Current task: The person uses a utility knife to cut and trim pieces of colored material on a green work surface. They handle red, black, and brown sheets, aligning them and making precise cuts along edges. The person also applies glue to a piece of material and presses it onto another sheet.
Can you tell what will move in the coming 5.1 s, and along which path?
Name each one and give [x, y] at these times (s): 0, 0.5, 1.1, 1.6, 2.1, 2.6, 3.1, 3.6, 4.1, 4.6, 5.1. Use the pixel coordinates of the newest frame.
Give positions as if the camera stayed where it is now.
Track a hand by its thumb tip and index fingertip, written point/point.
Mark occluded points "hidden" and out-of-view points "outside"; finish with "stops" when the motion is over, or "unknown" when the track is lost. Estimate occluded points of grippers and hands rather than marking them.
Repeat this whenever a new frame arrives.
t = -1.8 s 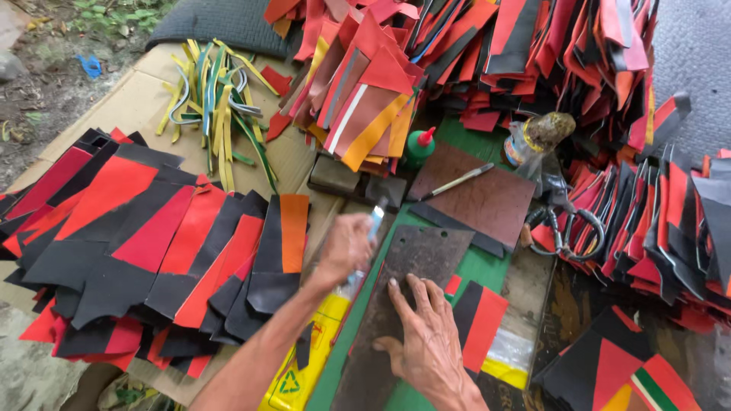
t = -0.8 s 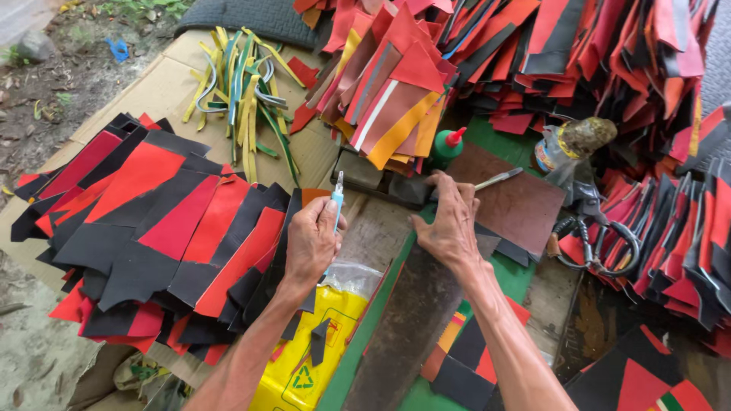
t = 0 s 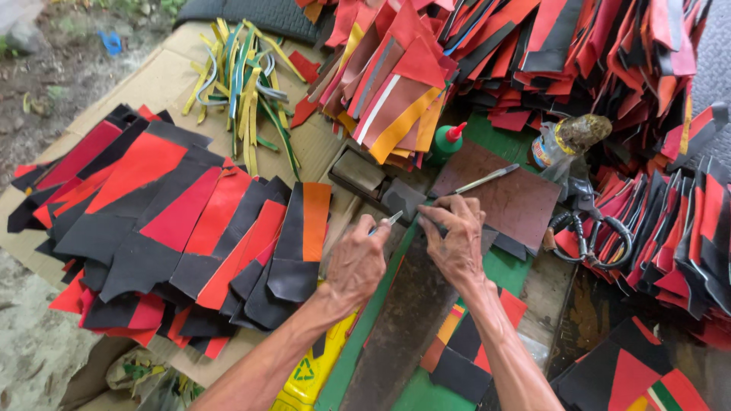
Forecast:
light blue utility knife: [380, 229] [377, 209] [378, 210] [384, 222] [389, 236] [379, 220] [360, 218] [305, 299] [362, 317] [394, 277] [398, 272]
left hand: [376, 229]/[381, 215] [381, 230]/[387, 215] [378, 231]/[386, 215] [381, 223]/[382, 239] [384, 218]/[381, 238] [377, 228]/[380, 234] [358, 227]/[355, 229] [308, 309]/[312, 289] [364, 324]/[371, 310] [399, 278]/[402, 286] [400, 274]/[398, 291]
right hand: [421, 218]/[422, 203] [422, 221]/[420, 210] [422, 222]/[420, 210] [423, 221]/[420, 210] [423, 222]/[421, 211] [422, 221]/[421, 210] [423, 223]/[421, 210] [390, 352]/[415, 279] [388, 349]/[415, 272] stops

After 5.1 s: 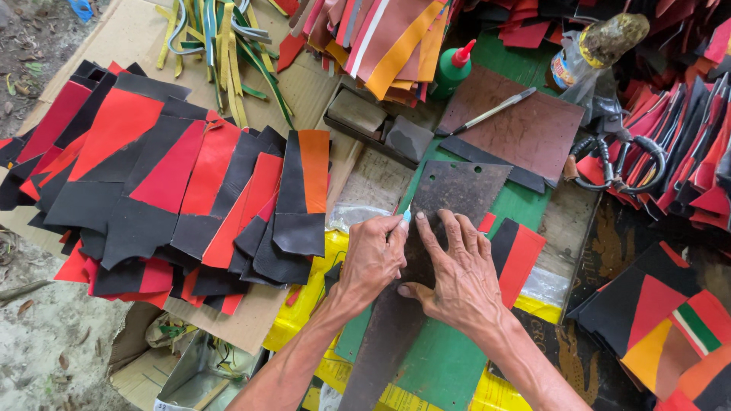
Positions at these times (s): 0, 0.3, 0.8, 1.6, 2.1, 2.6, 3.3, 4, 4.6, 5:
light blue utility knife: [404, 220] [403, 223] [397, 241] [383, 284] [383, 290] [378, 304] [365, 351] [398, 227] [403, 224] [401, 232]
left hand: [406, 222]/[407, 240] [404, 226]/[399, 235] [398, 243]/[393, 252] [383, 288]/[383, 289] [383, 298]/[382, 298] [379, 312]/[378, 312] [365, 360]/[367, 344] [402, 228]/[403, 243] [405, 224]/[402, 238] [403, 232]/[396, 243]
right hand: [404, 294]/[422, 214] [404, 294]/[421, 215] [407, 293]/[421, 216] [404, 296]/[423, 218] [396, 304]/[421, 215] [395, 303]/[424, 216] [391, 306]/[424, 218] [397, 303]/[418, 219] [399, 298]/[419, 217] [402, 298]/[417, 216]

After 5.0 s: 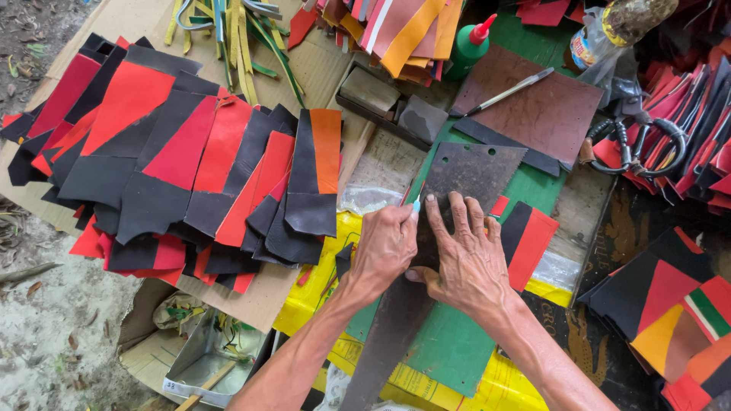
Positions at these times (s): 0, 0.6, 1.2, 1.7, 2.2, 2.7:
light blue utility knife: [415, 209] [394, 263] [392, 278] [388, 292] [375, 322] [408, 218]
left hand: [416, 209]/[409, 221] [394, 267]/[393, 268] [392, 284]/[391, 282] [389, 297]/[388, 297] [376, 334]/[378, 316] [408, 225]/[408, 222]

